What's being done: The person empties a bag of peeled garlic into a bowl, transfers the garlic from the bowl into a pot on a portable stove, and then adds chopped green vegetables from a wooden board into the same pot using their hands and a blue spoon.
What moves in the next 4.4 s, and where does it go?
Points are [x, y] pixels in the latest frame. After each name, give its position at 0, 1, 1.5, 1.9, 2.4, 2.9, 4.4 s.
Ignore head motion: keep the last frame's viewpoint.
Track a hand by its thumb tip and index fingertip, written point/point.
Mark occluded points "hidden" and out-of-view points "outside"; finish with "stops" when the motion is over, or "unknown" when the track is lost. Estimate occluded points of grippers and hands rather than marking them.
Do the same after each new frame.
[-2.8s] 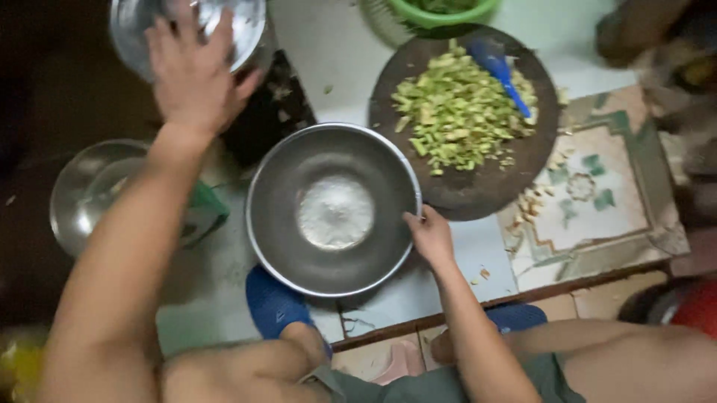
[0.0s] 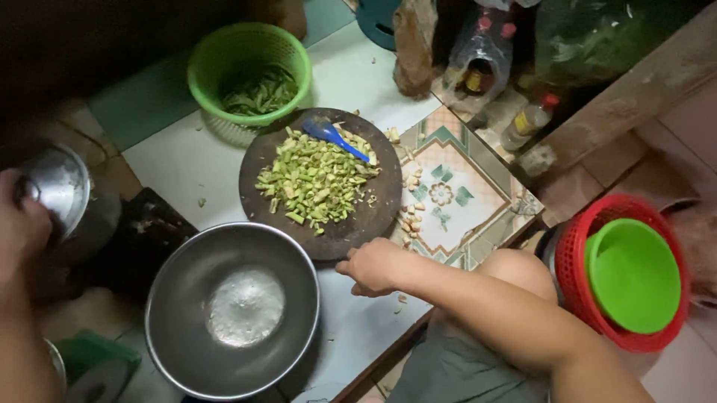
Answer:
round metal pot lid: [36, 193] [38, 193] [47, 191] [53, 190] [64, 180] [81, 183] [37, 186]
left hand: [26, 201]/[20, 184] [33, 197]/[16, 175] [37, 204]/[32, 182] [66, 198]/[41, 162] [78, 172]/[58, 148] [82, 176]/[64, 151] [77, 174]/[20, 146]
right hand: [357, 295]/[344, 271] [361, 295]/[347, 271] [366, 291]/[352, 268] [385, 280]/[368, 258] [386, 280]/[372, 258] [391, 272]/[383, 250] outside

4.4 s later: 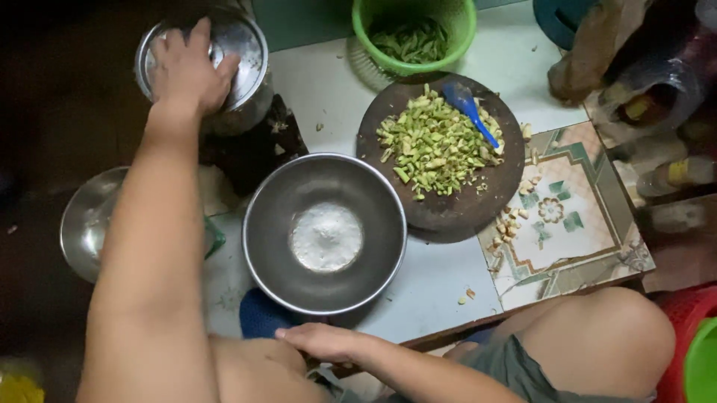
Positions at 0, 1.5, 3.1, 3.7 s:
left hand: [235, 61]/[200, 19] [238, 63]/[201, 22] [239, 61]/[205, 21] [203, 63]/[191, 58]
right hand: [281, 334]/[279, 349] [290, 342]/[283, 355] [288, 333]/[284, 350] [288, 306]/[286, 329]

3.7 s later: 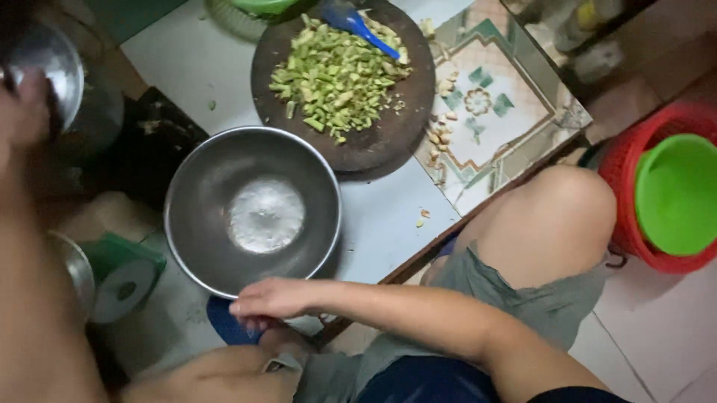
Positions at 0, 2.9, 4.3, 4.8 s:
round metal pot lid: [28, 78] [29, 59] hidden hidden
left hand: [32, 77]/[18, 76] [20, 51]/[2, 61] unknown
right hand: [232, 305]/[244, 325] [494, 99]/[500, 77] [489, 94]/[484, 66] unknown

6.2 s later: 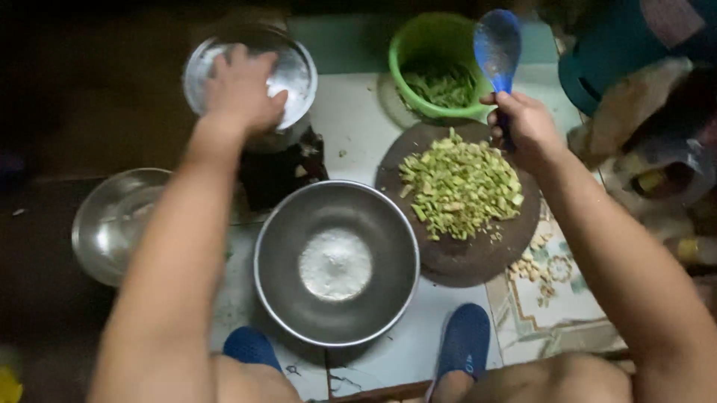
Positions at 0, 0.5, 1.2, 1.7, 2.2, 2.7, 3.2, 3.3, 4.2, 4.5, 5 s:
round metal pot lid: [250, 81] [252, 90] [258, 93] [260, 92] [263, 99] [264, 101] [249, 103] [248, 101] [241, 97] [242, 104] [246, 106]
blue plastic spoon: [499, 62] [386, 101] [370, 123] [378, 117] [384, 100] [416, 85] [414, 81] [405, 80] [315, 83] [302, 91] [303, 89]
left hand: [286, 101]/[272, 57] [286, 113]/[273, 73] [288, 110]/[274, 66] [288, 109]/[275, 66] [283, 102]/[268, 59] [283, 97]/[267, 72] [275, 95]/[255, 80] [271, 93]/[251, 79] [261, 87]/[241, 76] [266, 89]/[244, 80] [266, 91]/[244, 81]
right hand: [501, 96]/[487, 103] [396, 135]/[394, 143] [385, 150]/[391, 143] [391, 144]/[398, 132] [398, 118]/[392, 103] [413, 93]/[418, 89] [422, 94]/[419, 79] [410, 97]/[407, 80] [300, 86]/[306, 94] [300, 102]/[302, 99] [300, 102]/[304, 99]

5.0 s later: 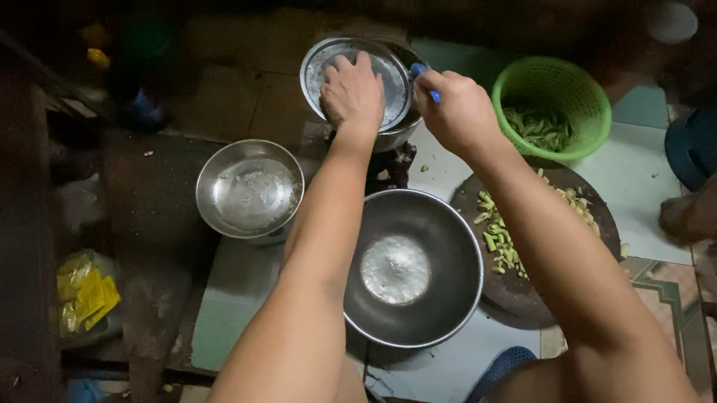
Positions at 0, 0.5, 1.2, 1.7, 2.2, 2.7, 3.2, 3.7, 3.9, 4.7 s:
round metal pot lid: [356, 86] [356, 83] [354, 80] [355, 77] [355, 76] [354, 76] [353, 75] [353, 74] [352, 74] [335, 64]
blue plastic spoon: [422, 79] [422, 79] [423, 77] [421, 73] [421, 71] [420, 71] [420, 71] [419, 70] [419, 69] [403, 60]
left hand: [379, 76]/[361, 62] [380, 76]/[362, 61] [380, 71]/[361, 57] [380, 68]/[360, 53] [379, 68]/[362, 52] [378, 66]/[361, 51] [378, 67]/[360, 50] [378, 66]/[359, 49] [377, 67]/[359, 49] [347, 50]/[322, 38]
right hand: [417, 92]/[421, 90] [419, 93]/[422, 90] [417, 89]/[419, 85] [415, 87]/[420, 84] [416, 85]/[419, 83] [416, 86]/[420, 82] [415, 84]/[419, 80] [416, 84]/[420, 81] [416, 82]/[417, 71] [398, 70]/[394, 58]

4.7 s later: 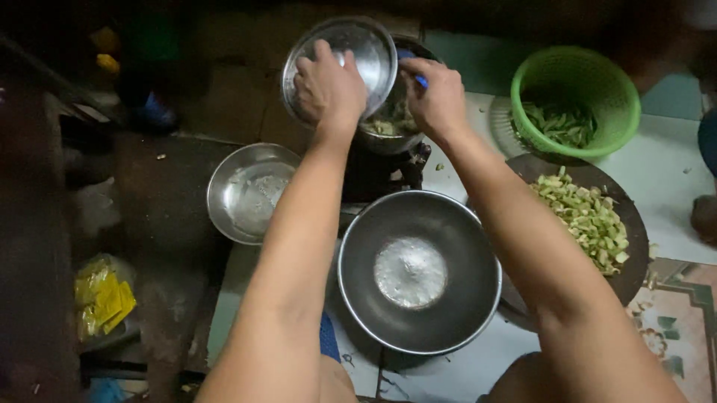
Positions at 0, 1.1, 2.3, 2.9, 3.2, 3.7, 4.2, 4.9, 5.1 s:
blue plastic spoon: [410, 66] [405, 71] [397, 119] [413, 78] [406, 104] [417, 83] [406, 101] [397, 109] [418, 83]
left hand: [352, 57]/[326, 45] [337, 45]/[314, 37] [341, 42]/[318, 36] [345, 40]/[324, 31] [342, 39]/[318, 36] [348, 39]/[323, 37] [344, 40]/[329, 43] [342, 38]/[324, 39] [354, 42]/[335, 43]
right hand: [404, 76]/[401, 63] [401, 75]/[401, 68] [402, 129]/[393, 119] [400, 77]/[396, 68] [402, 108]/[398, 98] [410, 84]/[408, 79] [404, 107]/[401, 99] [407, 122]/[396, 111] [423, 103]/[407, 89]

